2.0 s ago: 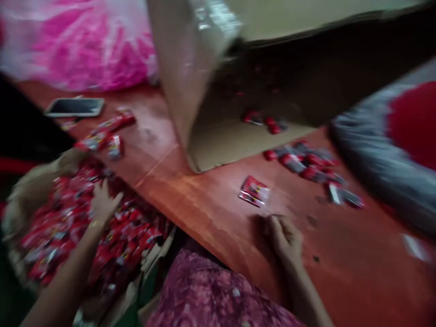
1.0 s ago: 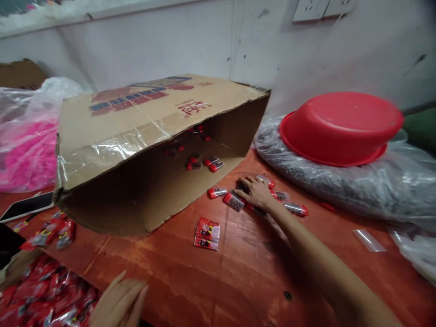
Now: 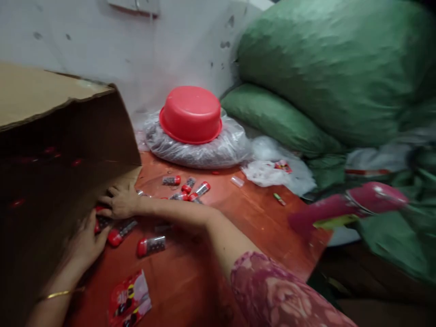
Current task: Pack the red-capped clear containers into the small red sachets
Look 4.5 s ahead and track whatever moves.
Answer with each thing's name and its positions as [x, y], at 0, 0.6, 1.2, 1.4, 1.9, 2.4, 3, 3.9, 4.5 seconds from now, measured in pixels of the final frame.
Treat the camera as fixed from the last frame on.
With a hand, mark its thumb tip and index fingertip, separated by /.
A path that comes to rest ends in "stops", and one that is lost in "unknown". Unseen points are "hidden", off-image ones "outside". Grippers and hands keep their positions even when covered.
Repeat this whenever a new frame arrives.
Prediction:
small red sachet: [129, 295] [129, 295] [129, 295] [129, 295] [130, 303] [135, 298] [137, 296] [154, 289] [161, 296]
red-capped clear container: hidden hidden [185, 299] [185, 299] [185, 299] [185, 299] [187, 319] outside outside
bunch of red-capped clear containers: [106, 223] [168, 224] [178, 230] stops
right hand: [94, 215]/[96, 201] [172, 270]/[162, 244] [198, 291]/[189, 282] [193, 315]/[184, 312] outside [137, 326]/outside [165, 299]/[165, 293] outside outside

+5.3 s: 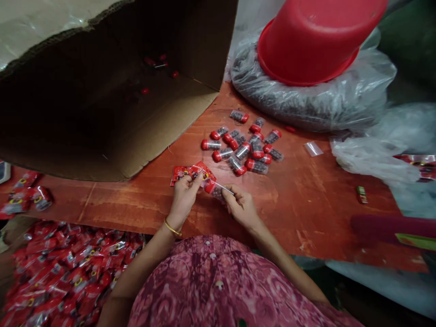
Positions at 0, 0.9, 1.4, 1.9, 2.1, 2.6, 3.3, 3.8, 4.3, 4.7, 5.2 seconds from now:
small red sachet: [202, 174] [202, 170] [180, 181] hidden hidden hidden hidden hidden hidden hidden hidden
red-capped clear container: [217, 190] [209, 177] [184, 186] hidden hidden hidden hidden hidden hidden hidden hidden
small red sachet: [181, 174] [181, 174] [181, 174] [181, 174] [181, 174] [184, 174] [184, 175] [197, 179] [196, 171] [198, 174] [192, 174]
red-capped clear container: [237, 165] [237, 165] [237, 165] [222, 171] [222, 169] [222, 168] [225, 169] [225, 169] [225, 169] [225, 169] [231, 179]
left hand: [206, 174]/[204, 181] [209, 176]/[210, 181] [187, 187]/[189, 188] unknown
right hand: [224, 191]/[218, 195] [215, 184]/[212, 184] [210, 182]/[214, 181] [229, 174]/[223, 164] [224, 175]/[222, 167] [217, 180]/[213, 176] [194, 175]/[194, 180] [204, 178]/[206, 178] [205, 176]/[203, 176] [205, 177]/[201, 181] [224, 182]/[233, 170]

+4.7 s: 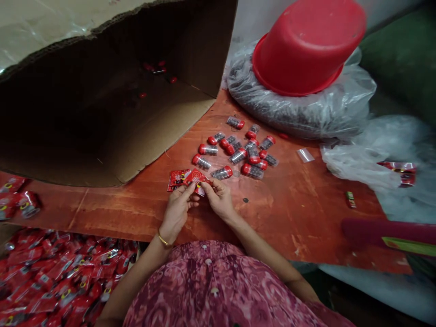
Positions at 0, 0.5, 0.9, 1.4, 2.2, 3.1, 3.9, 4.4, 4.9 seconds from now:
small red sachet: [197, 180] [192, 180] [195, 179] [194, 177] [196, 178] [192, 170] [183, 179] [183, 176] [188, 175]
red-capped clear container: [222, 174] [228, 184] [234, 180] [230, 188] [214, 191] [207, 185] [203, 191] [202, 190] [205, 187]
left hand: [199, 184]/[196, 187] [191, 174]/[190, 179] [194, 175]/[192, 181] [195, 173]/[194, 177] [209, 184]/[202, 179] [198, 182]/[204, 189] [201, 183]/[203, 180] [197, 177]/[200, 179] [196, 170]/[198, 172]
right hand: [203, 182]/[199, 186] [221, 187]/[230, 175] [228, 185]/[238, 173] [231, 192]/[227, 185] [211, 193]/[209, 190] [208, 189]/[209, 187] [199, 195]/[199, 192] [201, 195]/[200, 192] [203, 194]/[202, 190]

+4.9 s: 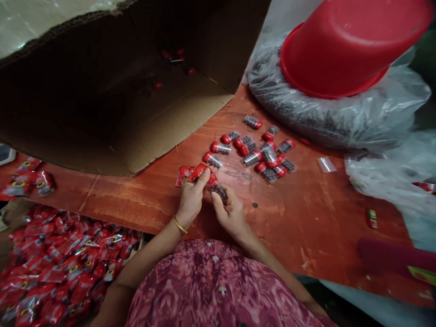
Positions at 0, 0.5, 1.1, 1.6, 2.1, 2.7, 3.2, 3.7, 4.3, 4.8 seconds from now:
small red sachet: [201, 174] [203, 174] [205, 177] [208, 173] [191, 163] [216, 185] [221, 192] [217, 185] [218, 184] [220, 188]
red-capped clear container: [216, 187] [218, 192] [219, 191] [219, 188] [215, 194] [247, 187] [248, 188] [245, 187] [250, 189] [248, 194]
left hand: [209, 169]/[210, 171] [217, 175]/[219, 180] [216, 182]/[219, 187] [217, 179]/[217, 191] [196, 160]/[198, 171] [220, 188]/[216, 193] [227, 197]/[222, 196] [224, 183]/[219, 184] [223, 182]/[217, 187] [228, 185]/[221, 189]
right hand: [213, 194]/[212, 190] [214, 196]/[212, 192] [215, 195]/[212, 193] [216, 191]/[215, 194] [216, 197]/[213, 198] [239, 191]/[239, 184] [229, 191]/[237, 194] [231, 186]/[233, 190] [250, 184]/[249, 189] [243, 189]/[249, 191]

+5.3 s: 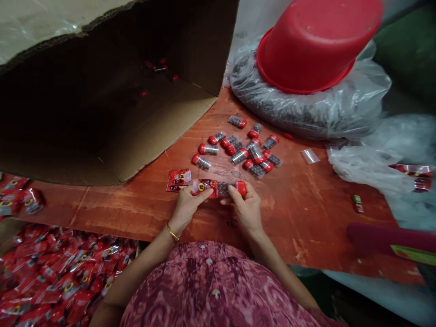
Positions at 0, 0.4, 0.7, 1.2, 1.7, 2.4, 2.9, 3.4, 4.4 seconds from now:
red-capped clear container: [232, 189] [227, 191] [230, 191] [232, 193] [232, 192] [230, 202] [227, 199] [238, 190] [229, 198]
left hand: [214, 189]/[209, 189] [209, 184]/[205, 187] [207, 186]/[202, 189] [207, 186]/[200, 192] [209, 188]/[206, 188] [223, 188]/[212, 192] [217, 189]/[214, 188] [204, 177]/[202, 183] [205, 179]/[204, 186]
right hand: [227, 186]/[231, 188] [223, 189]/[228, 189] [226, 189]/[232, 190] [228, 190]/[233, 192] [228, 190]/[233, 190] [223, 192]/[224, 193] [223, 188]/[223, 190] [243, 189]/[242, 184] [234, 194]/[232, 192]

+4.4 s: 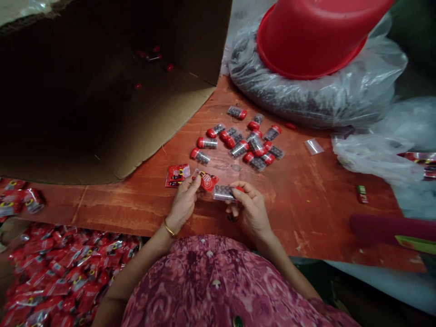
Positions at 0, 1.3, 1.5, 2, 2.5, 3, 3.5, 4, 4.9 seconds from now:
small red sachet: [205, 181] [198, 176] [197, 175] [209, 186] [202, 179] [204, 174] [204, 173] [204, 174] [199, 174]
red-capped clear container: [228, 193] [226, 186] [225, 186] [223, 202] [229, 192] [231, 187] [231, 185] [228, 187] [221, 191]
left hand: [203, 174]/[203, 182] [212, 181]/[214, 187] [209, 182]/[212, 186] [220, 192]/[219, 201] [207, 178]/[204, 183] [204, 175]/[202, 181] stops
right hand: [233, 190]/[231, 187] [226, 189]/[230, 181] [226, 189]/[230, 181] [222, 189]/[218, 192] [232, 186]/[224, 185] [227, 195]/[230, 183] [227, 192]/[231, 179] [224, 194]/[227, 181] [219, 199]/[220, 186]

